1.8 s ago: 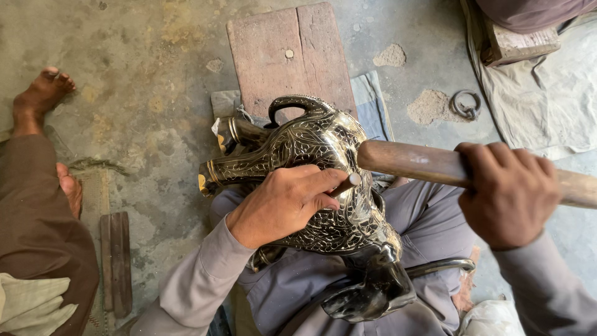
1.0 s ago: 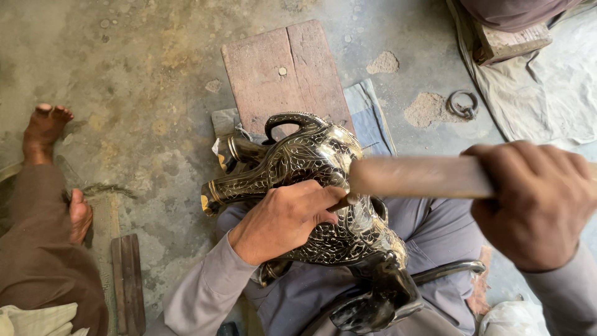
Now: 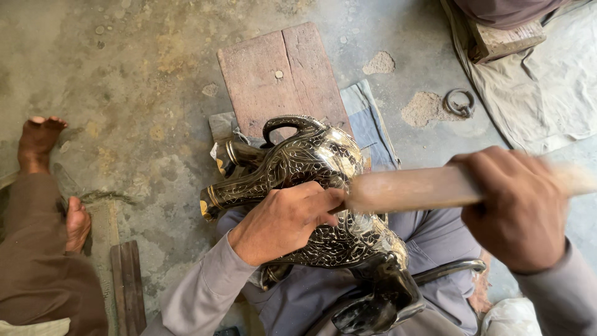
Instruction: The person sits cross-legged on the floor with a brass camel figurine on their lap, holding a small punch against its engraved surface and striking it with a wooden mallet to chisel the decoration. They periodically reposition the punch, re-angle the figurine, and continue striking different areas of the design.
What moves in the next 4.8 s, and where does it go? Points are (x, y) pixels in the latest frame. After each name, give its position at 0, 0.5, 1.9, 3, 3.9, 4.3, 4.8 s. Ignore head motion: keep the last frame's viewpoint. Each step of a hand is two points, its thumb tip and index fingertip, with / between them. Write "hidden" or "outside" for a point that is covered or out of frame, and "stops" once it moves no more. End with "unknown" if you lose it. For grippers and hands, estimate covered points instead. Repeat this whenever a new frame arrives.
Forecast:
wooden mallet stick: (474, 184) (470, 185) (464, 195) (466, 191) (445, 136) (479, 97) (440, 131)
small metal punch: (340, 206) (339, 208) (349, 199) (355, 199) (349, 171) (347, 173) (344, 175)
left hand: (329, 215)/(347, 188) (327, 217)/(349, 186) (346, 213)/(353, 191) (347, 212)/(357, 186) (348, 195)/(347, 167) (347, 195)/(345, 169) (344, 198)/(342, 173)
right hand: (456, 187)/(461, 175) (459, 199)/(456, 171) (476, 205)/(474, 185) (478, 201)/(475, 177) (447, 152)/(444, 131) (446, 158)/(440, 126) (444, 161)/(440, 141)

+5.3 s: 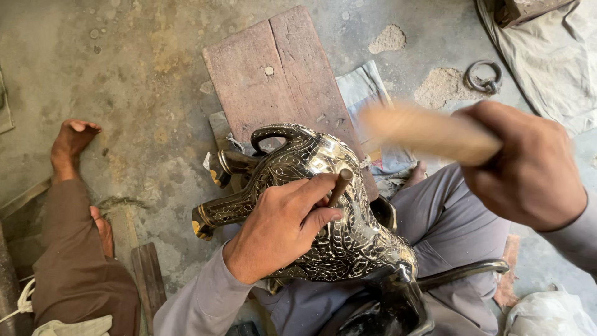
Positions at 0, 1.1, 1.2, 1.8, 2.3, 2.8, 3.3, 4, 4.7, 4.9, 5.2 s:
wooden mallet stick: (452, 137) (462, 126) (495, 95) (474, 113) (457, 164) (453, 157) (462, 169) (507, 153) (489, 167) (481, 167) (445, 165)
small metal punch: (339, 189) (334, 194) (333, 194) (333, 194) (329, 207) (334, 199) (337, 200) (251, 276) (294, 220) (307, 180) (317, 178)
left hand: (341, 213)/(338, 186) (335, 219)/(331, 192) (335, 219)/(331, 192) (332, 217)/(329, 195) (334, 222)/(336, 195) (332, 219)/(335, 191) (332, 217)/(333, 195) (272, 280)/(258, 268) (309, 227)/(289, 198) (329, 186)/(307, 165) (337, 179)/(320, 166)
right hand: (462, 160)/(456, 133) (461, 162)/(452, 129) (455, 170)/(446, 134) (454, 176)/(453, 139) (465, 169)/(459, 136) (460, 169)/(454, 143) (479, 186)/(462, 151) (484, 188)/(495, 177) (471, 194)/(490, 180) (465, 197)/(483, 180) (457, 178)/(446, 143)

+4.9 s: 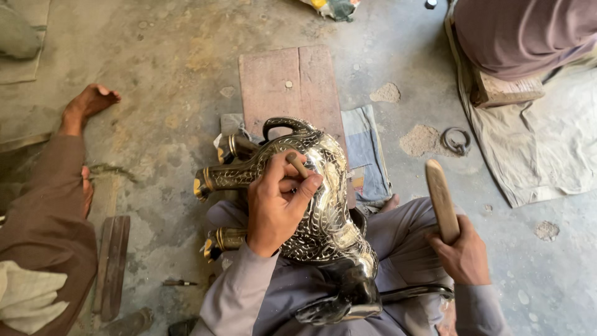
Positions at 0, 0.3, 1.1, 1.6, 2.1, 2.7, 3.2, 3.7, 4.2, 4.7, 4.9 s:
wooden mallet stick: (444, 210) (414, 191) (403, 99) (423, 143) (400, 134) (427, 154) (426, 134) (418, 152) (400, 162) (424, 113) (407, 115)
small metal punch: (300, 168) (309, 169) (309, 171) (311, 181) (310, 176) (317, 183) (319, 180) (322, 180) (326, 181) stops
left hand: (317, 176)/(303, 156) (325, 174)/(314, 161) (323, 175)/(317, 163) (323, 179)/(319, 171) (324, 181)/(316, 178) (327, 185)/(322, 173) (331, 187)/(322, 180) (334, 192)/(333, 176) stops
right hand: (428, 234)/(445, 222) (422, 204)/(417, 172) (432, 132)/(399, 92) (446, 149)/(415, 100) (452, 155)/(428, 126) (450, 153)/(431, 111) (465, 166)/(439, 125) (434, 161)/(410, 125) (415, 161)/(398, 135) (402, 163)/(394, 140) (401, 162)/(394, 133)

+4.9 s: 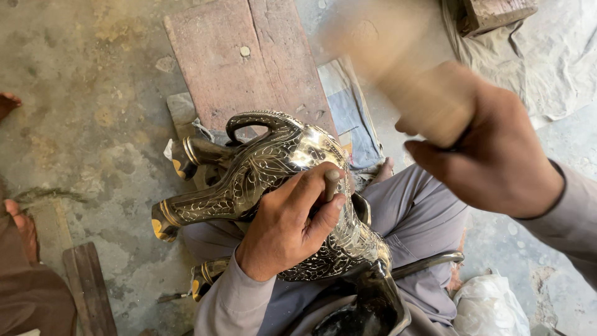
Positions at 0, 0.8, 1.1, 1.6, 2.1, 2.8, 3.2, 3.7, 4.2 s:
wooden mallet stick: (415, 84) (420, 139) (431, 112) (435, 137) (423, 198) (441, 155) (442, 150) (449, 105) (419, 155)
small metal punch: (329, 186) (328, 188) (326, 187) (323, 189) (241, 218) (309, 203) stops
left hand: (341, 198)/(335, 176) (341, 201)/(333, 180) (338, 199)/(333, 173) (337, 198)/(332, 174) (271, 216)/(257, 191) (326, 207)/(313, 185) (320, 205)/(308, 185) (319, 207)/(309, 190) (322, 212)/(312, 194)
right hand: (412, 146)/(401, 112) (451, 150)/(435, 112) (459, 161)/(437, 125) (451, 148)/(451, 105) (412, 185)/(406, 168) (431, 149)/(424, 126) (458, 164)/(444, 117) (454, 161)/(466, 114) (464, 178)/(437, 125)

